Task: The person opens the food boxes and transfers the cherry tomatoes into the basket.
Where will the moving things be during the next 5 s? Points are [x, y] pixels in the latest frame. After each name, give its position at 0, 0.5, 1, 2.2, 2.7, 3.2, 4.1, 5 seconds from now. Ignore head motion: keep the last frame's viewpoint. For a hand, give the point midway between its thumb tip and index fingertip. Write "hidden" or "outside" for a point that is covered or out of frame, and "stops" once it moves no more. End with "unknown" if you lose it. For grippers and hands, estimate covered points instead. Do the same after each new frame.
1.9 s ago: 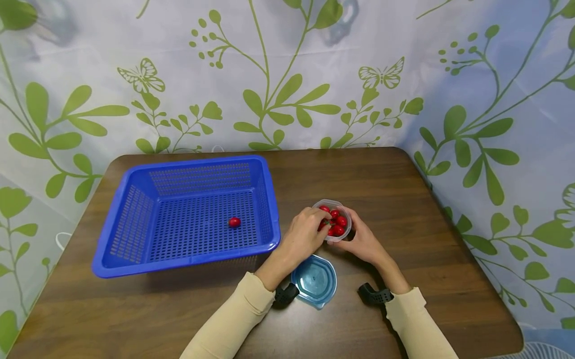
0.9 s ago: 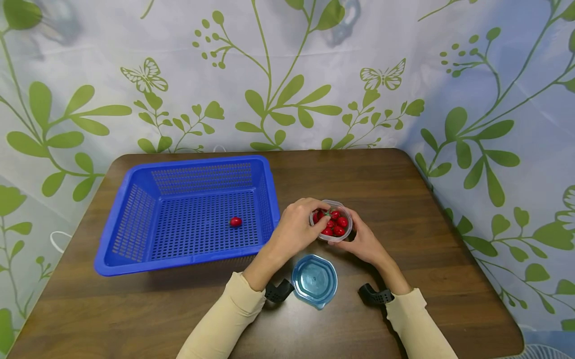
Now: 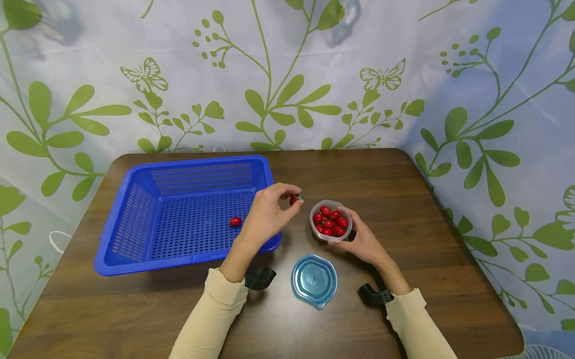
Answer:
red cherry tomato: [294, 199] [280, 193] [264, 192] [261, 205] hidden hidden [246, 212] [246, 212]
left hand: [305, 199] [289, 193] [274, 189] [271, 203] [272, 203] [272, 192] [300, 200] [328, 218]

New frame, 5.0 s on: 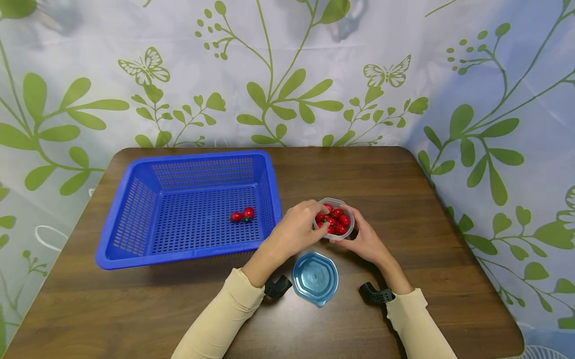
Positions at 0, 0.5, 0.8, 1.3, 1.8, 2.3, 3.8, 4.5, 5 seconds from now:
red cherry tomato: hidden hidden hidden hidden hidden hidden [341, 219] [337, 215] [330, 209]
left hand: [332, 220] [339, 226] [342, 226] [346, 222] [349, 223] [353, 222] [354, 219] [353, 214] [347, 209]

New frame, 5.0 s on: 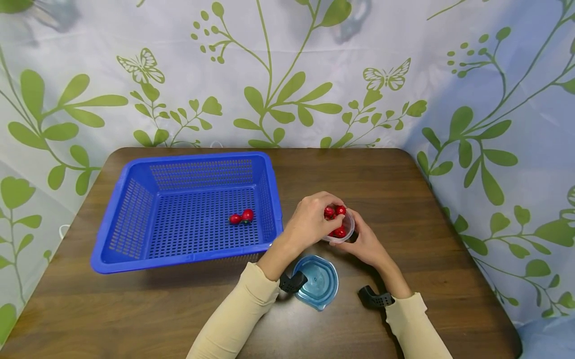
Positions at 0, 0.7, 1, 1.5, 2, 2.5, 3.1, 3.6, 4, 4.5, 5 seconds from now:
red cherry tomato: [330, 212] [327, 204] [320, 199] [305, 194] [294, 193] [278, 191] [269, 193] [264, 195] [263, 197] hidden hidden
left hand: [347, 212] [334, 206] [327, 203] [311, 198] [299, 196] [284, 193] [274, 194] [268, 197] [268, 199] [270, 197] [279, 190]

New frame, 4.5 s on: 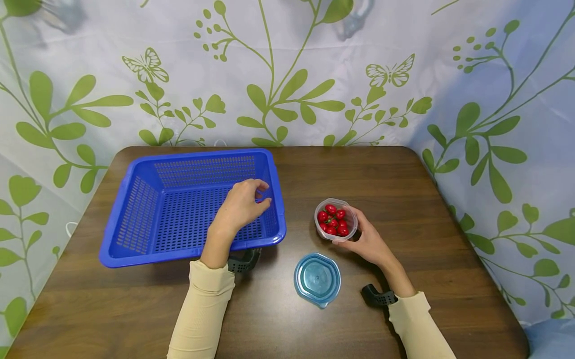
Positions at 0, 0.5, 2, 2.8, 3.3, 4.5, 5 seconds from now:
left hand: [272, 195] [281, 188] [339, 217] [347, 229] stops

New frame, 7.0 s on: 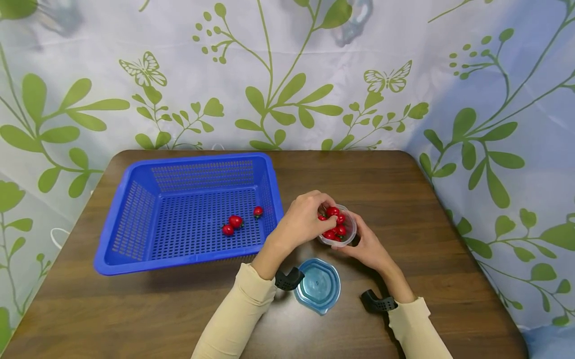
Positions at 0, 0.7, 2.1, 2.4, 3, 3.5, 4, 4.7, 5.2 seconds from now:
red cherry tomato: [332, 211] [323, 207] [285, 193] [280, 192] [266, 189] [266, 194] [264, 200] [235, 244] [235, 244]
left hand: [340, 215] [330, 210] [292, 197] [286, 195] [272, 192] [271, 197] [271, 204] [274, 200] [297, 194]

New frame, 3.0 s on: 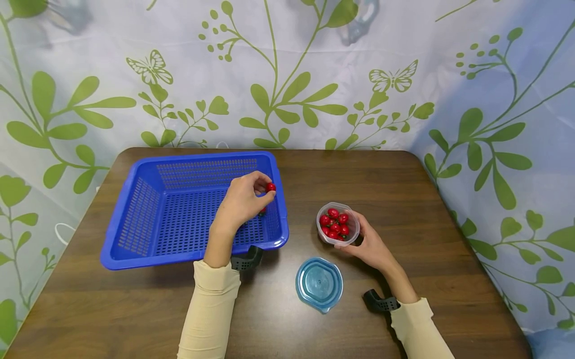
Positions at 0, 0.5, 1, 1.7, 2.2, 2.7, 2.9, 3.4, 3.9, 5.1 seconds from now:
red cherry tomato: [270, 187] [270, 193] [268, 199] [238, 241] stops
left hand: [276, 190] [275, 195] [275, 202] [278, 198] [301, 192] [333, 207] [339, 211] [343, 217] [345, 220] [348, 222]

